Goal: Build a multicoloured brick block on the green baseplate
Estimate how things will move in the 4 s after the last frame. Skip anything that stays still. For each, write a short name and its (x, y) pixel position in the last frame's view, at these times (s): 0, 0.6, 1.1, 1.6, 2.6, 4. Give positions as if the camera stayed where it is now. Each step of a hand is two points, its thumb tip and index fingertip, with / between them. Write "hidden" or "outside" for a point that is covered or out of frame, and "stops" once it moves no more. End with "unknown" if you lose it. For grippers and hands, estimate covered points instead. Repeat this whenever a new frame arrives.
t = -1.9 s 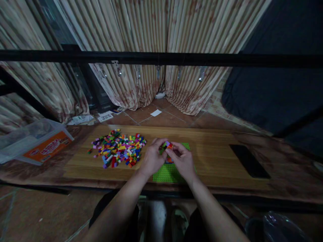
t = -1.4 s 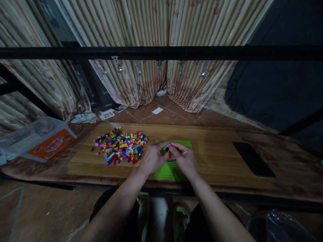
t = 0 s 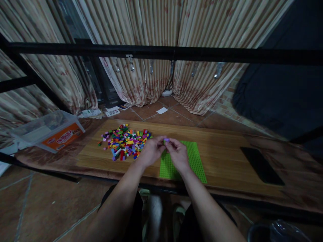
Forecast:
lilac and lime brick stack: (166, 141) (170, 144) (173, 147) (173, 144) (173, 144) hidden
small dark purple brick: hidden hidden hidden (176, 147) (178, 149) (162, 150)
left hand: (166, 147)/(170, 139) (171, 149)/(174, 145) (176, 153)/(177, 147) (175, 151)/(175, 144) (176, 151)/(176, 142) (150, 146)/(152, 145)
right hand: (165, 142)/(164, 140) (170, 143)/(169, 142) (174, 147)/(173, 145) (177, 145)/(175, 145) (178, 143)/(178, 145) (158, 150)/(156, 148)

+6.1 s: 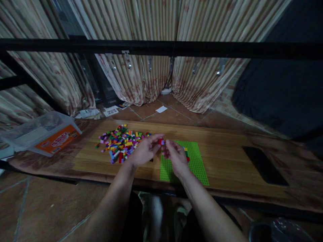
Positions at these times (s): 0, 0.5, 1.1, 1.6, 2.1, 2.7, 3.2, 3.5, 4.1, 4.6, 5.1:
red square brick: (160, 142) (167, 143) (163, 144) (158, 149) (157, 144) (163, 142) (181, 146) (193, 146) (187, 149) stops
left hand: (161, 146)/(166, 137) (169, 148)/(171, 141) (165, 151)/(166, 142) (160, 154)/(162, 148) (159, 145)/(159, 142) (165, 146)/(167, 141) (182, 150)/(184, 143) (172, 146)/(176, 140) (173, 150)/(178, 148) stops
right hand: (167, 141)/(164, 145) (170, 143)/(169, 142) (166, 144)/(167, 144) (162, 150)/(163, 149) (159, 156)/(155, 156) (164, 155)/(158, 154) (183, 149)/(178, 145) (194, 147)/(193, 146) (188, 150)/(185, 147) stops

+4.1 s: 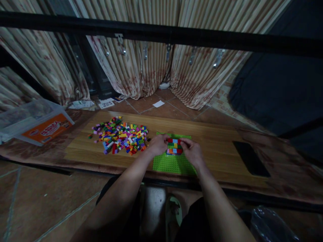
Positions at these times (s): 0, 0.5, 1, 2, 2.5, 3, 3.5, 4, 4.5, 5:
lime green square brick: hidden hidden hidden hidden hidden hidden hidden (174, 137) (185, 142) (180, 145)
left hand: (166, 143)/(172, 141) (167, 142)/(171, 141) (167, 143)/(171, 140) (130, 135)/(134, 134) (140, 147)/(146, 142) (142, 142)/(146, 140) (142, 143)/(145, 141) (171, 138)/(171, 135) (171, 138)/(171, 136) (172, 141)/(169, 136)
right hand: (181, 143)/(178, 140) (180, 142)/(178, 141) (179, 142)/(177, 141) (187, 137)/(185, 138) (185, 139)/(183, 139) (186, 138)/(183, 139) (188, 138)/(184, 139) (174, 144)/(173, 137) (183, 145)/(184, 141) (180, 149)/(179, 144)

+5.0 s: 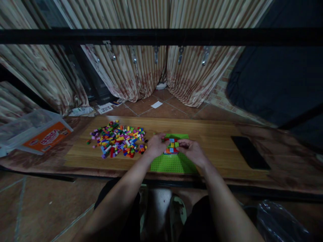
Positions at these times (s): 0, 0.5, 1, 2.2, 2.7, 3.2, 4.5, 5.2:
lilac square brick: hidden hidden hidden hidden hidden (149, 149) (157, 141) (165, 142)
left hand: (169, 141)/(166, 136) (168, 140)/(167, 137) (174, 143)/(175, 148) (173, 145)/(175, 149) (157, 134)/(159, 139) (139, 144)/(144, 144) (158, 142)/(161, 141) (166, 143)/(166, 143)
right hand: (177, 148)/(176, 144) (179, 142)/(179, 148) (177, 142)/(177, 147) (176, 143)/(179, 150) (190, 136)/(187, 145) (187, 135)/(185, 141) (183, 137)/(181, 142) (182, 138)/(180, 144)

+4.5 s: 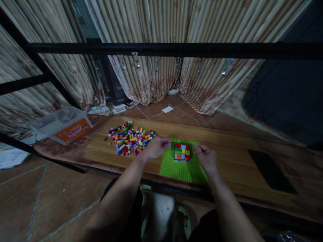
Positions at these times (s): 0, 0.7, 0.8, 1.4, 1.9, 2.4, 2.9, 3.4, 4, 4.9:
lilac square brick: (169, 145) (176, 147) stops
small orange brick: hidden hidden hidden hidden hidden hidden hidden (154, 153) (165, 151) (181, 149)
left hand: (170, 146)/(172, 145) (177, 148)/(177, 148) (178, 148)/(177, 149) (176, 148)/(176, 150) (175, 148)/(175, 153) (175, 149)/(176, 152) (167, 142)/(166, 148) unknown
right hand: (196, 144)/(193, 149) (194, 145)/(192, 151) (194, 145)/(192, 151) (181, 149)/(180, 150) (180, 149)/(179, 150) (180, 151)/(178, 152) (193, 146)/(189, 144) stops

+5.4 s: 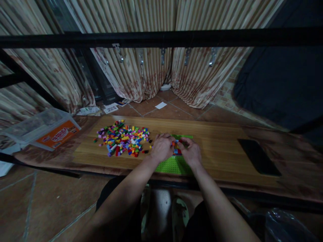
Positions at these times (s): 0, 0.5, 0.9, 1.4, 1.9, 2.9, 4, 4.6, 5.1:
small orange brick: (173, 144) (171, 152) stops
small lilac-pink brick: hidden hidden hidden hidden (150, 138) (174, 142) (176, 143) (176, 145) (175, 147)
left hand: (173, 145)/(175, 143) (164, 140)/(168, 138) (151, 138)/(155, 136) (142, 142)/(146, 138) (150, 139)/(153, 138) (174, 144)/(176, 133) (173, 141)/(173, 137) (176, 145)/(175, 138) (164, 135)/(165, 135)
right hand: (179, 142)/(180, 139) (174, 142)/(179, 137) (174, 142)/(178, 137) (181, 139)/(182, 138) (182, 138)/(182, 138) (175, 145)/(172, 142) (176, 146)/(176, 143) (181, 143)/(181, 138) (189, 141)/(188, 139)

